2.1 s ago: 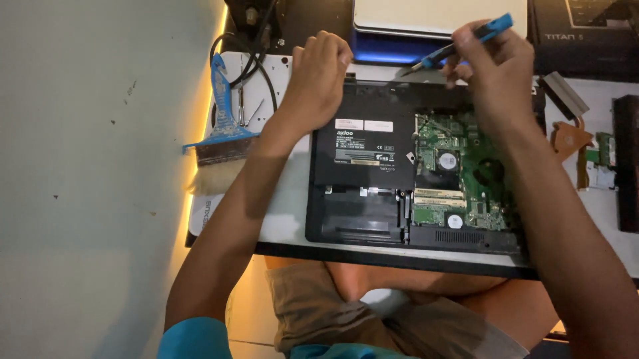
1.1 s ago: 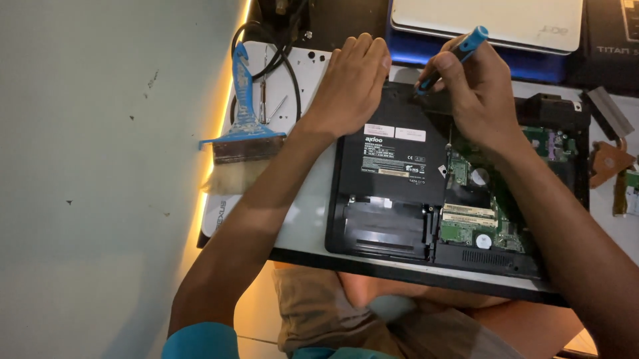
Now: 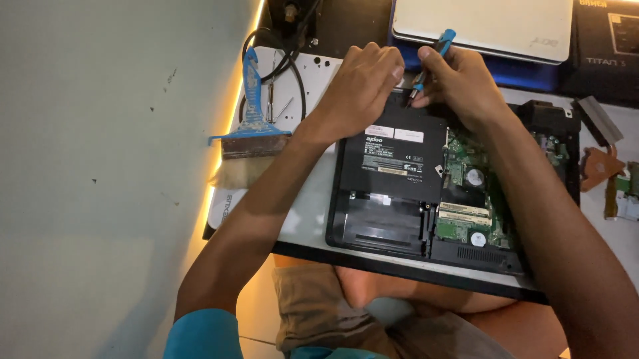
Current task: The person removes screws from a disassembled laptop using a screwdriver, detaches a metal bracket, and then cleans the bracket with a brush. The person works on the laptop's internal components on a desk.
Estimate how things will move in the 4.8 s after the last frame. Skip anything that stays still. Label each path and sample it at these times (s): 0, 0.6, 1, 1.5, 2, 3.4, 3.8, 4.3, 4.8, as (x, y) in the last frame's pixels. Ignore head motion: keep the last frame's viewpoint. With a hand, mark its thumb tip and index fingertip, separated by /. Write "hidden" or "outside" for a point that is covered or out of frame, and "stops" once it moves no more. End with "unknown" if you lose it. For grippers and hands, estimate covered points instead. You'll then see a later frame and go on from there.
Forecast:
blue-handled screwdriver: (429, 68) (432, 58) (432, 53) (444, 53) (455, 54) (461, 71) (452, 79) (434, 87) (430, 90)
black plastic cover strip: hidden hidden hidden hidden hidden (436, 57) (427, 57) (392, 63) (352, 63)
left hand: (400, 70)/(396, 80) (423, 96)/(417, 99) (423, 98)/(421, 98) (432, 103)/(425, 109) (397, 69)/(389, 71) (370, 43)/(361, 51) (329, 77)/(318, 86) (367, 58)/(368, 65) (350, 74)/(342, 81)
right hand: (420, 49)/(425, 71) (417, 49)/(416, 70) (416, 52)/(417, 59) (434, 40)/(430, 54) (455, 39)/(442, 52) (449, 76)/(443, 59) (446, 84)/(446, 57) (407, 90)/(406, 61) (413, 90)/(411, 62)

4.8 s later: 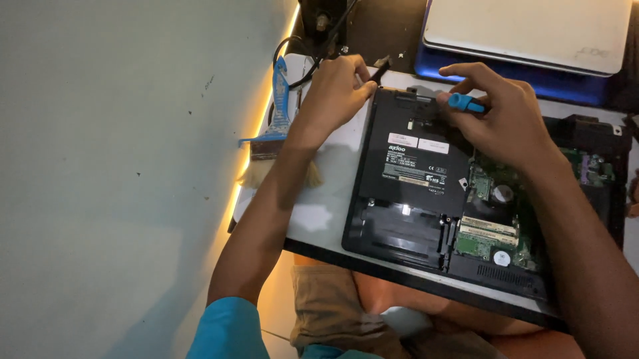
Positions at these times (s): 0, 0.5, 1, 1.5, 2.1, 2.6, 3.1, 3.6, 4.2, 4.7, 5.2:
blue-handled screwdriver: (457, 102) (456, 105) (462, 107) outside (571, 124) (578, 149) outside outside outside outside outside
copper heatsink bracket with grey fins: (634, 184) (634, 184) (634, 184) (634, 184) (634, 184) (634, 184) (634, 184) outside outside outside (636, 141)
black plastic cover strip: (379, 72) (379, 87) stops
left hand: (378, 82)/(369, 89) (358, 80)/(360, 82) (367, 68)/(368, 70) (452, 150)/(461, 117) (527, 132)/(520, 126) (510, 132)/(502, 135) (501, 125)/(492, 131) (499, 128)/(489, 132) (525, 127)/(516, 128) (544, 134)/(528, 134) (523, 130)/(510, 141)
right hand: (439, 101)/(439, 73) (439, 107)/(438, 78) (455, 109)/(447, 79) (612, 61)/(602, 76) (566, 138)/(573, 106) (565, 119)/(575, 144) outside (637, 144)/outside outside outside outside

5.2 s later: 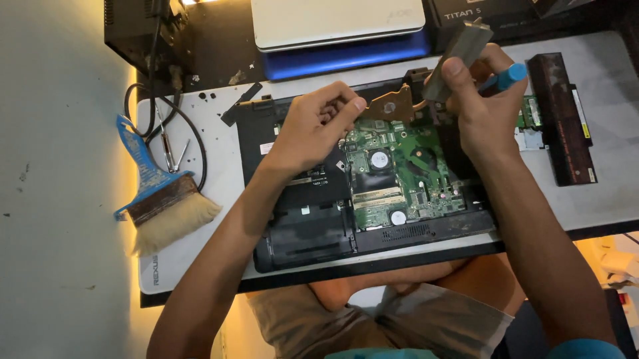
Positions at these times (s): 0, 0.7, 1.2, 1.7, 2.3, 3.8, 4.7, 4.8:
blue-handled screwdriver: (504, 80) (451, 99) (498, 65) hidden hidden hidden hidden hidden
copper heatsink bracket with grey fins: (431, 88) (391, 124) (335, 83) (211, 150) (134, 273) (132, 260) (123, 262) (120, 269)
blue-handled paintbrush: (156, 185) (156, 185) (156, 185) (156, 185) (151, 180) (178, 177) (179, 155) (177, 168)
left hand: (362, 104)/(360, 116) (381, 141)/(387, 95) (332, 82)/(349, 67) (256, 112)/(279, 90) (171, 251)/(158, 222) (156, 228)/(166, 194) (156, 231)/(166, 200) (150, 232)/(162, 199)
right hand: (450, 61)/(449, 63) (393, 98)/(406, 106) (497, 72)/(501, 58) (431, 55)/(434, 41) (185, 205)/(174, 159) (180, 197)/(184, 163) (183, 182)/(184, 144) (186, 191)/(184, 154)

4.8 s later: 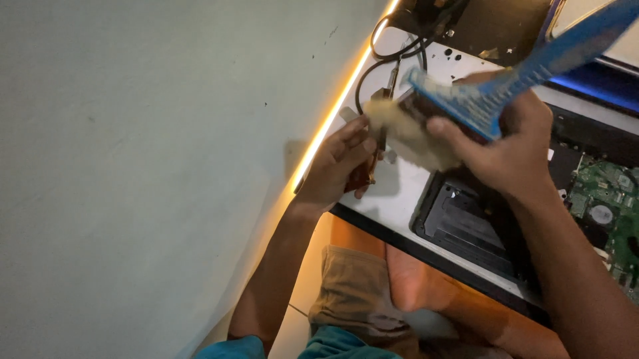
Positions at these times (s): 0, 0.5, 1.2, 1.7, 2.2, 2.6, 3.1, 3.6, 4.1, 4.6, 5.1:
copper heatsink bracket with grey fins: (373, 155) (370, 144) (379, 143) (376, 147) (371, 161) (375, 158) (371, 166) (377, 144) (381, 152) (360, 173) (360, 173)
blue-handled paintbrush: (474, 102) (467, 114) (482, 94) (483, 102) (468, 115) (485, 103) (470, 113) (471, 77) (468, 78) (426, 129) (416, 131)
left hand: (374, 140)/(385, 120) (367, 135)/(381, 115) (379, 144)/(389, 112) (374, 143)/(386, 116) (374, 145)/(384, 142) (375, 146)/(389, 121) (379, 149)/(390, 134) (378, 141)/(385, 114) (386, 150)/(392, 122) (368, 168)/(375, 146) (366, 166)/(375, 149)
right hand: (436, 126)/(457, 94) (427, 134)/(443, 107) (442, 117)/(464, 89) (445, 121)/(462, 97) (432, 134)/(446, 104) (446, 124)/(463, 93) (438, 131)/(449, 105) (438, 92)/(459, 73) (438, 91)/(454, 79) (404, 154)/(407, 126) (398, 154)/(401, 129)

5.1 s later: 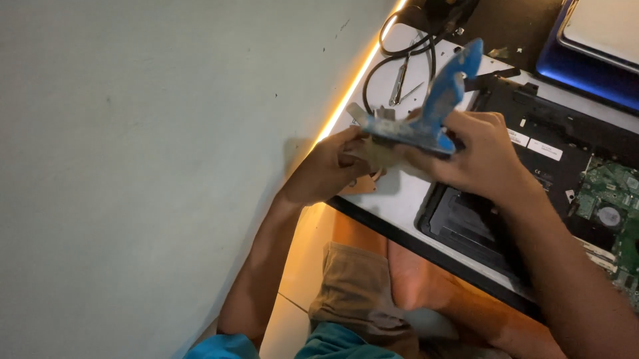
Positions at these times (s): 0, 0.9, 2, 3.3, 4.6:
copper heatsink bracket with grey fins: (366, 170) (365, 141) (373, 156) (368, 167) (379, 153)
blue-handled paintbrush: (424, 128) (405, 170) (434, 109) (423, 114) (471, 84)
left hand: (373, 163)/(382, 145) (362, 161)/(368, 135) (374, 162)/(379, 140) (377, 163)/(379, 141) (375, 156)/(385, 147)
right hand: (405, 151)/(409, 126) (424, 156)/(393, 138) (414, 128)/(418, 117) (402, 137)/(427, 138) (442, 94)/(459, 88)

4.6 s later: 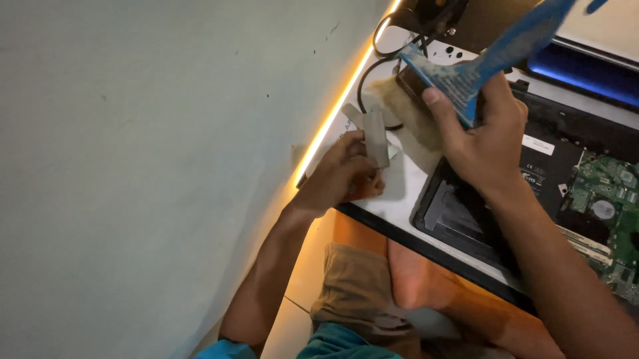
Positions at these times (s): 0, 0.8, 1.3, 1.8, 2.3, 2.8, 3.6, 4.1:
copper heatsink bracket with grey fins: (374, 152) (362, 149) (365, 152) (365, 152) (360, 166) (359, 165) (359, 160) (360, 165)
blue-handled paintbrush: (461, 82) (405, 130) (400, 133) (436, 88) (397, 131) (414, 104) (411, 114) (412, 106)
left hand: (370, 154)/(380, 146) (343, 121)/(384, 115) (352, 125)/(389, 121) (357, 118)/(391, 120) (341, 108)/(382, 117) (345, 112)/(376, 117) (330, 108)/(372, 113) (344, 118)/(370, 108)
right hand: (433, 92)/(450, 86) (375, 149)/(387, 127) (386, 144)/(391, 126) (412, 102)/(426, 84) (386, 142)/(387, 127) (388, 123)/(410, 112) (394, 130)/(399, 106) (386, 128)/(404, 115)

